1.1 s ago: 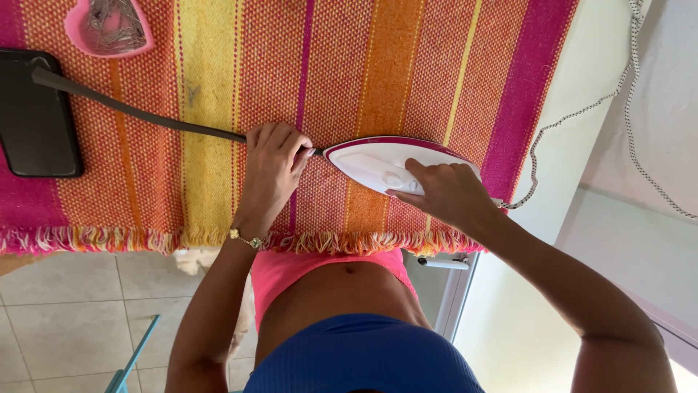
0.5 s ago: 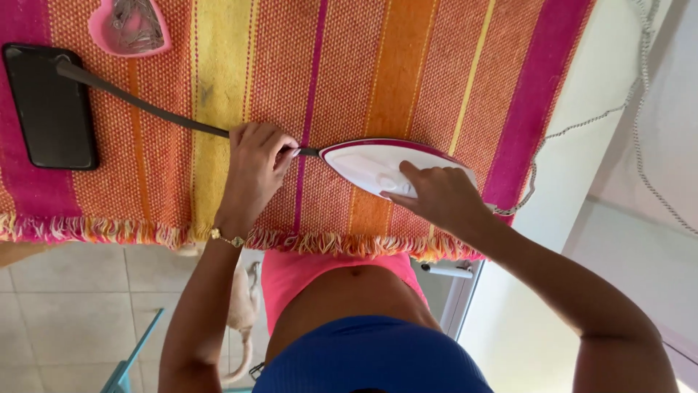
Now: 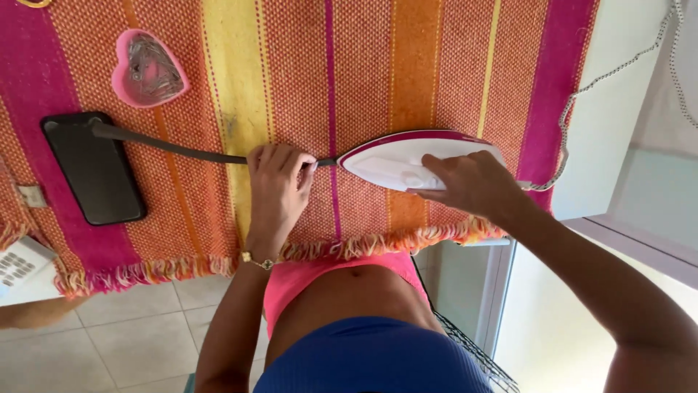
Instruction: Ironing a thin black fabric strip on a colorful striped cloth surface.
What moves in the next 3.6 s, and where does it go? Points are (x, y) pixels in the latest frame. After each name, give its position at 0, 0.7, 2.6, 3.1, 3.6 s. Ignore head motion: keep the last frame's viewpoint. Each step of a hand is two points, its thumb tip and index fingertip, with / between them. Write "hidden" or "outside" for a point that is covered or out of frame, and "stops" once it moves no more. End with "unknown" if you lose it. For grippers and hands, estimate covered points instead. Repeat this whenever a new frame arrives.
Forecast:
white and magenta clothes iron: (419, 162) (410, 161) (384, 158) (385, 152) (434, 161)
right hand: (418, 190)/(428, 169) (411, 191)/(418, 168) (377, 183)/(392, 166) (385, 172)/(392, 141) (428, 183)/(447, 154)

